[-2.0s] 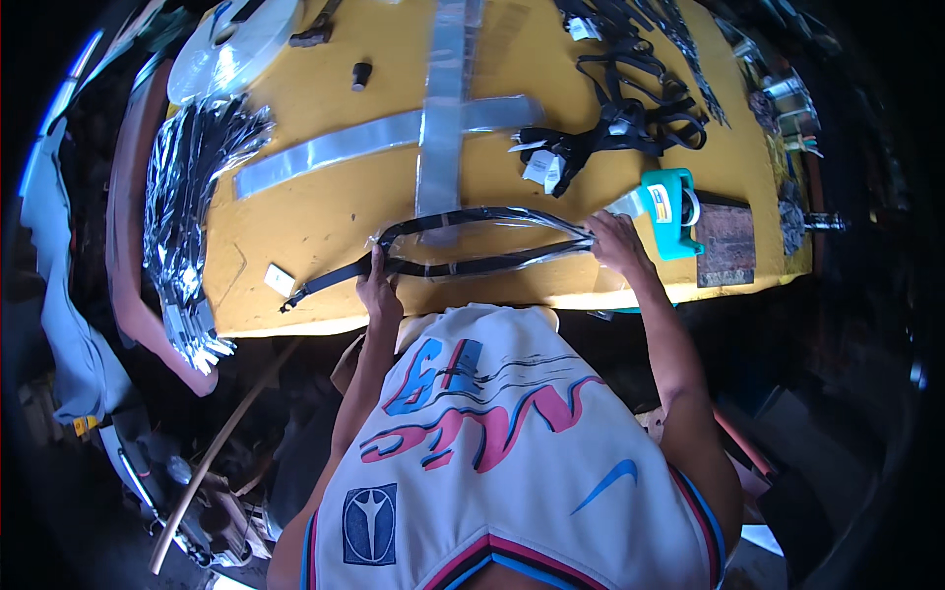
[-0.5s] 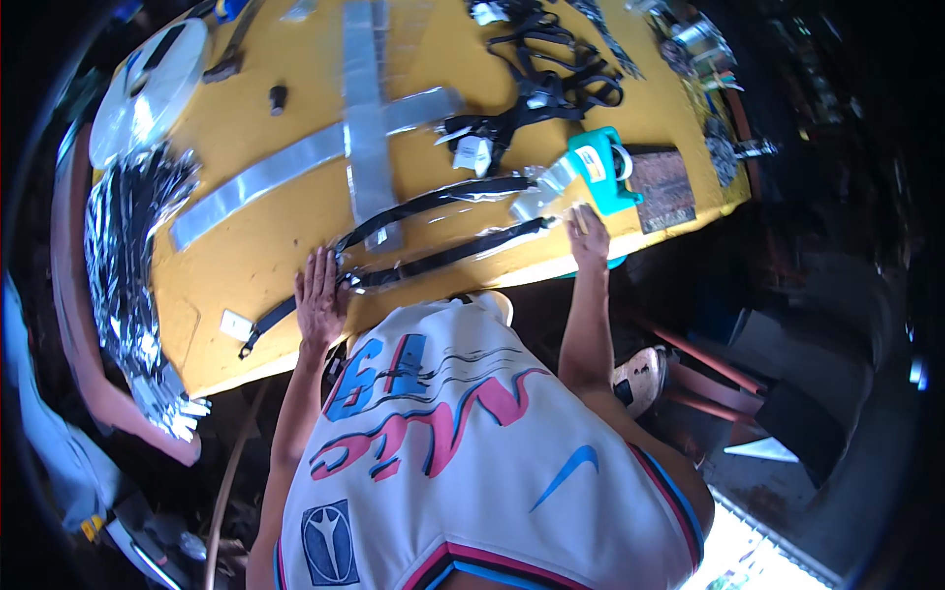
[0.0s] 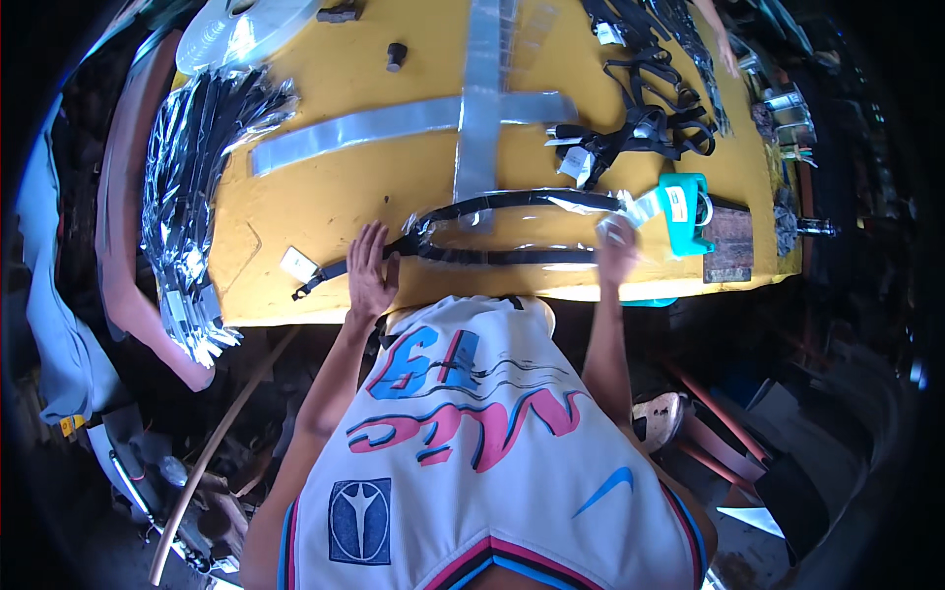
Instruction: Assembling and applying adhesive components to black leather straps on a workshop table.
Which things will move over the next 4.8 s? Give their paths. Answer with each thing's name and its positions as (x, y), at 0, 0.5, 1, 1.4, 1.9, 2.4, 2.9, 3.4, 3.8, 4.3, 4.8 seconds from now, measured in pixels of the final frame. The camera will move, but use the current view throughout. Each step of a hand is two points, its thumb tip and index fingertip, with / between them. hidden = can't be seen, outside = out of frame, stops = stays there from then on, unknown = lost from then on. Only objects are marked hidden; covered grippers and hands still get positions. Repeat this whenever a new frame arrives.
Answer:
left hand: (395, 255)/(385, 228) (377, 252)/(373, 234) (421, 259)/(418, 250) (422, 260)/(417, 248) (426, 266)/(420, 253) (412, 250)/(410, 239) (405, 252)/(401, 235) (408, 257)/(402, 241) stops
right hand: (603, 228)/(613, 218) (434, 240)/(430, 227) (445, 239)/(440, 222) (440, 246)/(440, 229) (441, 246)/(439, 227) (442, 248)/(441, 230) (423, 229)/(417, 213) (415, 226)/(418, 215) (419, 223)/(415, 217) (419, 219)/(407, 205) (414, 226)/(395, 205)

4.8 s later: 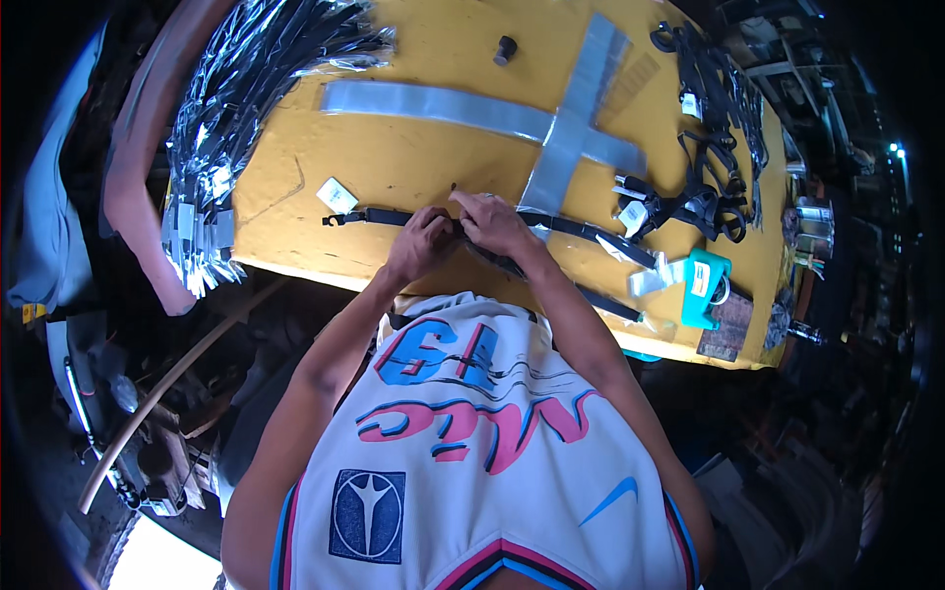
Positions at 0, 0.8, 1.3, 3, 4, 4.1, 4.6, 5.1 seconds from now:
left hand: (455, 242)/(446, 232) (468, 244)/(461, 228) (472, 238)/(462, 224) (459, 236)/(469, 225) (457, 235)/(467, 225) (457, 234)/(469, 225) (450, 240)/(460, 231) (432, 249)/(457, 229)
right hand: (467, 220)/(455, 193) (480, 237)/(475, 210) (481, 235)/(479, 212) (472, 236)/(469, 210) (473, 235)/(470, 209) (474, 234)/(471, 209) (475, 243)/(464, 218) (478, 250)/(472, 221)

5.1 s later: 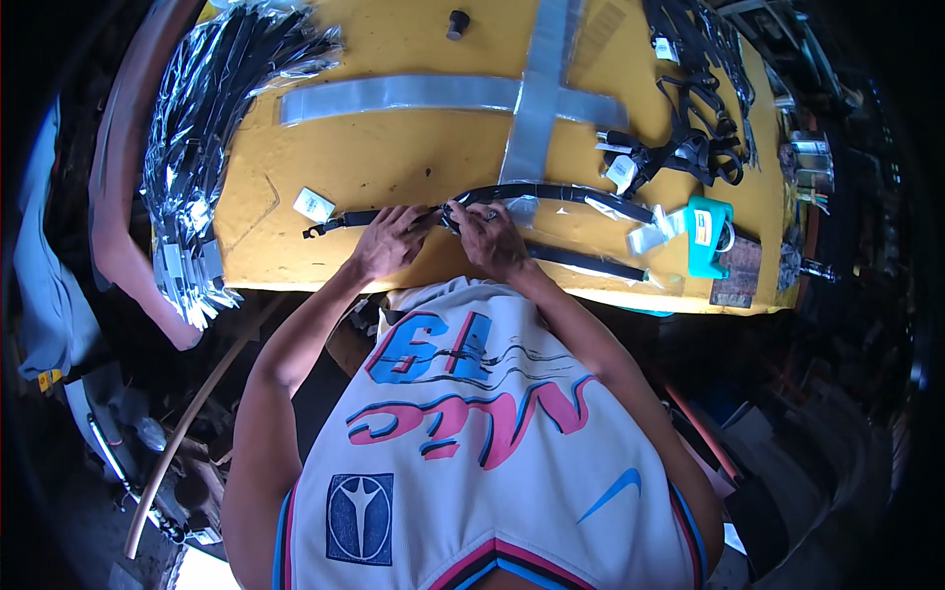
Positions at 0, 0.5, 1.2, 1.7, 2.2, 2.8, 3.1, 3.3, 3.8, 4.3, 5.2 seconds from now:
black Y-shaped leather strap with plastic sleeves and white tag: (447, 217) (454, 216) (418, 206) (409, 202) (398, 202) (399, 203) (407, 202) (416, 203) (437, 208) (453, 213) (450, 212)
left hand: (419, 239)/(439, 216) (418, 242)/(443, 219) (370, 240)/(415, 207) (356, 246)/(398, 201) (343, 249)/(390, 202) (347, 251)/(392, 203) (355, 249)/(397, 205) (362, 248)/(407, 205) (377, 253)/(422, 214) (390, 245)/(440, 211) (395, 246)/(441, 214)
right hand: (465, 233)/(454, 204) (471, 233)/(468, 206) (721, 276)/(724, 273) (709, 258)/(709, 251) (703, 268)/(707, 264) (698, 272)/(709, 266) (698, 295)/(699, 289) (706, 294)/(706, 283) (643, 239)/(638, 229) (470, 205)/(468, 213) (453, 204)/(448, 211)

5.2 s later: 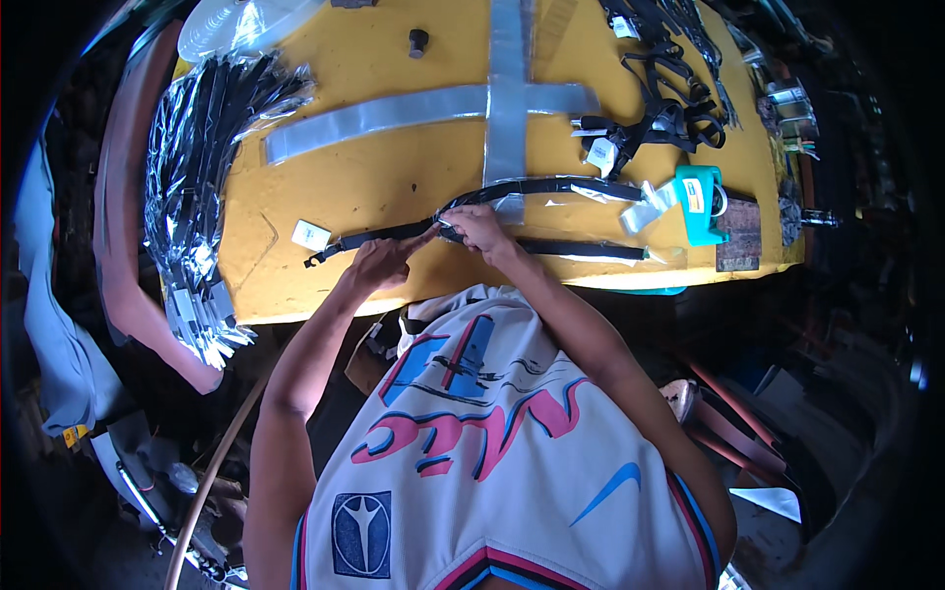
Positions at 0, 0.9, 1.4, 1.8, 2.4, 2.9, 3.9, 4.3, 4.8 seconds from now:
black Y-shaped leather strap with plastic sleeves and white tag: (443, 223) (444, 223) (444, 223) (445, 224) (448, 220) (443, 223) (437, 209) (441, 198) (448, 224)
left hand: (395, 264)/(435, 226) (396, 264)/(436, 226) (408, 259)/(437, 225) (427, 247)/(446, 218) (441, 245)/(441, 203) (429, 247)/(440, 222) (411, 230)/(429, 209) (406, 194)/(414, 186) (436, 218)/(437, 205)
right hand: (445, 214)/(442, 222) (446, 225)/(451, 214) (446, 224)/(470, 200) (445, 225)/(476, 200) (449, 238)/(461, 191) (562, 253)/(554, 215) (589, 198)/(582, 177) (593, 191)/(582, 178) (621, 203)/(615, 176)

